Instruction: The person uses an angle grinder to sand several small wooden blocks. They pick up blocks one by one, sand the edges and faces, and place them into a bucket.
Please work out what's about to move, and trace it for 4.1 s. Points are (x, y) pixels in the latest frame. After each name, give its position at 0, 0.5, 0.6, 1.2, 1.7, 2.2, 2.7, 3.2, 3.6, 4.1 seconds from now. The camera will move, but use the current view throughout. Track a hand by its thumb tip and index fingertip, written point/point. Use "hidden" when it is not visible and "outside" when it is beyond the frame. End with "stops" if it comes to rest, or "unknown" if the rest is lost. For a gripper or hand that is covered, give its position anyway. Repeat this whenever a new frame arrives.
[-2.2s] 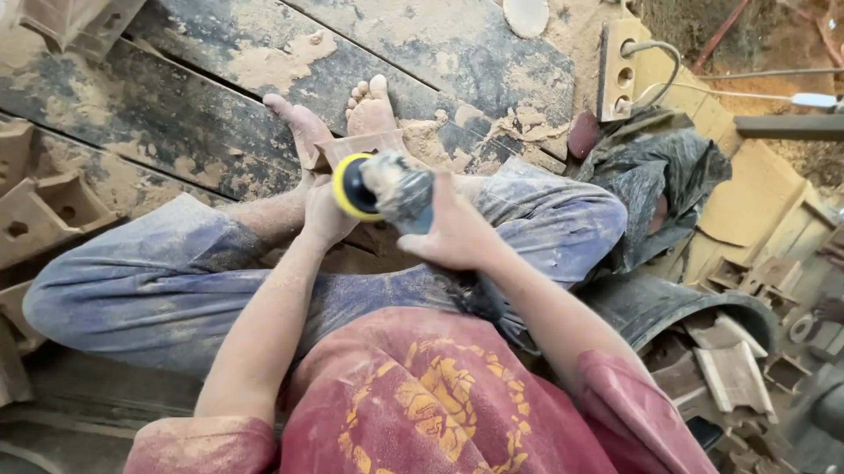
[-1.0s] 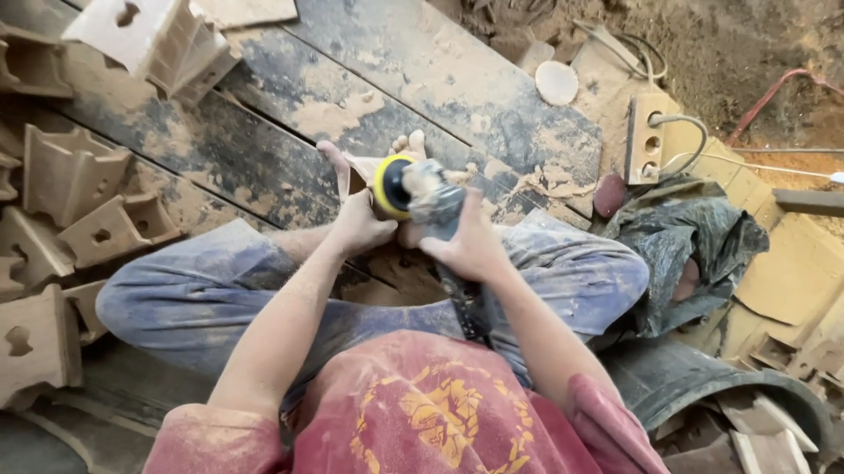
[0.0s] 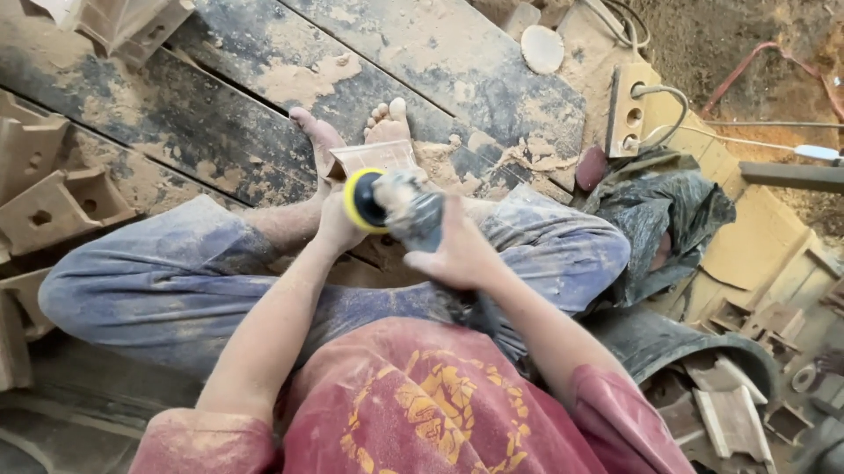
angle grinder with yellow sanding pad: (415, 217) (423, 216) (462, 204) (531, 214) (531, 216) (530, 213) (514, 201) (518, 210) (486, 206) (405, 181)
hollow wooden block with keyhole cutout: (374, 166) (378, 167) (379, 172) (367, 173) (376, 129) outside outside outside hidden hidden
hollow wooden block with keyhole cutout: (90, 16) (90, 16) (90, 16) (90, 16) (90, 16) (90, 16) (90, 16) (297, 125) (377, 165) (351, 189)
left hand: (377, 214)/(362, 208) (377, 214)/(366, 207) (385, 211)/(371, 201) (375, 228)/(370, 199) (359, 148)/(356, 107) outside (117, 10)/(84, 22) (301, 127)/(281, 93) (371, 186)/(343, 143) (385, 208)/(381, 158)
right hand: (402, 258)/(433, 210) (410, 264)/(439, 207) (443, 232)/(474, 191) (504, 227)/(541, 204) (515, 229)/(544, 202) (513, 230)/(541, 204) (495, 223)/(522, 188) (500, 228)/(528, 195) (460, 228)/(500, 194) (387, 221)/(422, 160)

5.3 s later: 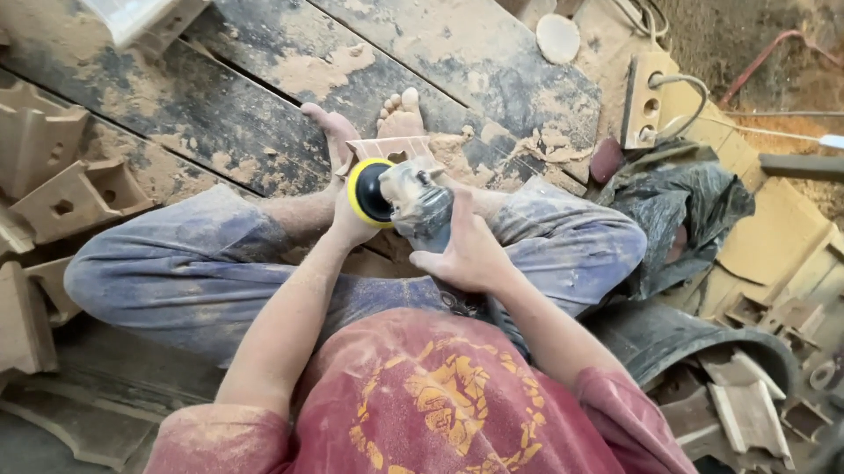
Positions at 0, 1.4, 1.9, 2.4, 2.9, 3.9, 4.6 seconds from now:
angle grinder with yellow sanding pad: (425, 213) (516, 210) (465, 186) (482, 184) (473, 199) (481, 197) (480, 183)
hollow wooden block with keyhole cutout: (389, 158) (393, 181) (376, 152) (382, 162) (385, 168) (390, 171) (385, 152)
left hand: (396, 196)/(382, 191) (396, 196)/(386, 171) (405, 183)/(384, 142) (389, 199)/(381, 194) (391, 203)/(377, 205) (395, 207)/(378, 204) (403, 188)/(371, 137)
right hand: (409, 256)/(444, 196) (493, 232)/(534, 201) (438, 216)/(481, 166) (457, 207)/(501, 175) (452, 226)/(493, 185) (459, 223)/(500, 185) (451, 215)/(496, 173)

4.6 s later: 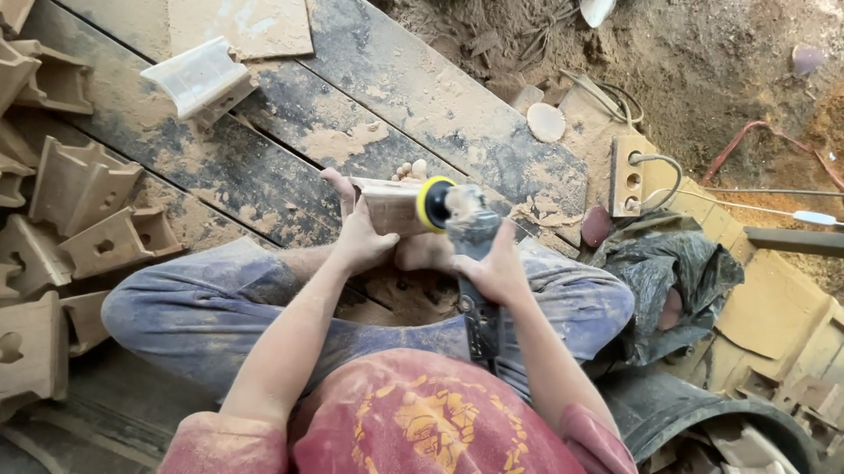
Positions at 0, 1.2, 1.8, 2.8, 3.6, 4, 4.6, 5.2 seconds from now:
angle grinder with yellow sanding pad: (473, 234) (472, 250) (432, 262) (478, 242) (432, 246) (466, 251) (422, 269) (503, 255)
hollow wooden block with keyhole cutout: (392, 207) (395, 219) (397, 220) (392, 213) (376, 210) (392, 226) (402, 223) (398, 231)
left hand: (407, 238)/(381, 194) (402, 252)/(392, 243) (402, 260)/(390, 255) (401, 236)/(378, 209) (407, 250)/(394, 243) (402, 260)/(389, 254) (404, 260)/(390, 257) (396, 256)/(389, 238)
right hand: (446, 261)/(488, 226) (449, 273)/(489, 240) (413, 296)/(449, 254) (449, 273)/(493, 235) (412, 279)/(449, 237) (441, 278)/(483, 245) (407, 304)/(451, 250) (482, 269)/(524, 246)

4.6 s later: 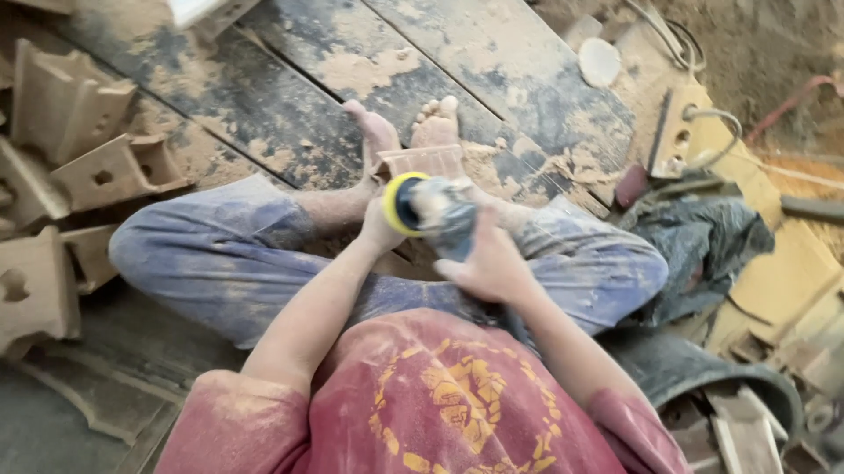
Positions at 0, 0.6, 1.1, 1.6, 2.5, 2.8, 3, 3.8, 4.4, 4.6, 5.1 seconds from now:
angle grinder with yellow sanding pad: (450, 226) (536, 214) (570, 220) (567, 222) (559, 217) (550, 220) (544, 219) (480, 181) (512, 183) (452, 198) (452, 207)
hollow wooden block with keyhole cutout: (422, 170) (422, 181) (429, 140) outside outside outside outside hidden hidden hidden hidden
hollow wooden block with keyhole cutout: (211, 11) (211, 11) (211, 11) (211, 11) (237, 12) (406, 132) (428, 166) (406, 161) (416, 159) (400, 160) (411, 156)
left hand: (421, 210)/(406, 207) (416, 208)/(409, 187) (420, 159)/(411, 132) outside (207, 8)/(211, 16) (374, 111)/(364, 96) (410, 148)/(402, 145) (429, 187)/(419, 141) (418, 191)/(411, 174) (426, 197)/(417, 180) (411, 198)/(404, 191)
right hand: (434, 265)/(481, 206) (514, 229)/(558, 204) (547, 231)/(586, 212) (545, 237)/(578, 215) (535, 235)/(573, 210) (528, 241)/(566, 207) (523, 243)/(562, 203) (457, 213)/(502, 166) (490, 207)/(537, 174) (429, 237)/(471, 183) (434, 242)/(473, 193)

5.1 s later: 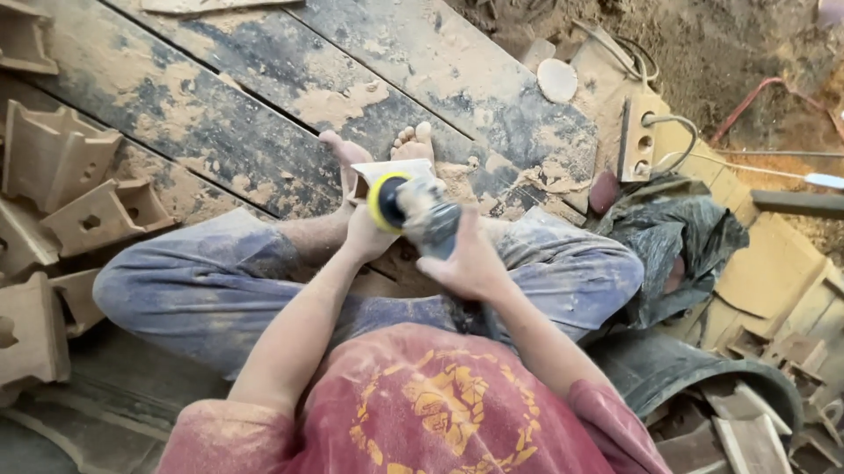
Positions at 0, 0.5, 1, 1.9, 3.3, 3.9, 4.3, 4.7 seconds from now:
angle grinder with yellow sanding pad: (433, 226) (431, 237) (428, 236) (510, 216) (448, 206) (421, 233) (445, 231) (478, 223)
hollow wooden block with keyhole cutout: (392, 182) (402, 187) (399, 190) (398, 198) (386, 174) (391, 184) (393, 190) (396, 197)
left hand: (398, 222)/(391, 216) (404, 226)/(390, 221) (404, 230)/(389, 229) (421, 244)/(397, 220) (403, 215)/(396, 201) (404, 221)/(390, 219) stops
right hand: (417, 261)/(452, 212) (415, 275)/(446, 225) (412, 275)/(444, 225) (485, 238)/(526, 208) (423, 237)/(464, 199) (409, 270)/(438, 221) (427, 266)/(462, 220) (457, 254)/(497, 211)

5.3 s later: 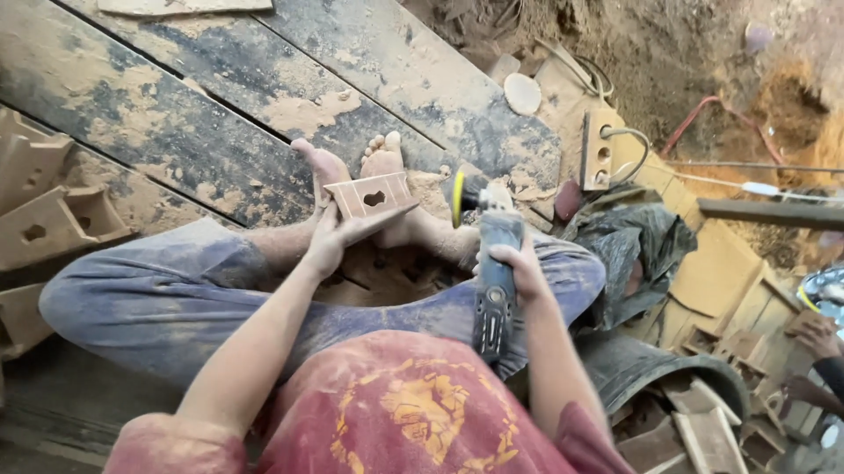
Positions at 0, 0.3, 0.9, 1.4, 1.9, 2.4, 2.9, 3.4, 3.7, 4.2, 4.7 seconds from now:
angle grinder with yellow sanding pad: (500, 234) (497, 246) (402, 211) (442, 216) (442, 224) (430, 237) (406, 246) (482, 227) (479, 223) (393, 199) (409, 204)
hollow wooden block with keyhole cutout: (372, 203) (372, 197) (350, 190) (362, 193) (366, 196) (369, 202) (370, 202) (371, 205) (369, 194) (347, 196) (351, 180)
left hand: (358, 220)/(344, 201) (384, 220)/(320, 140) (380, 218)/(372, 201) (377, 223)/(374, 211) (386, 226)/(376, 221) (375, 234)/(360, 237) (371, 238)/(362, 235) (381, 236)/(378, 222) (369, 224)/(345, 183) (376, 221)/(370, 202) (376, 220)/(377, 209)
right hand: (490, 245)/(501, 225) (513, 261)/(476, 251) (382, 246)/(417, 191) (415, 243)/(455, 205) (424, 252)/(462, 218) (404, 270)/(439, 226) (390, 282)/(421, 235) (464, 247)/(502, 220) (458, 246)/(497, 217) (374, 221)/(405, 179) (390, 235)/(424, 197)

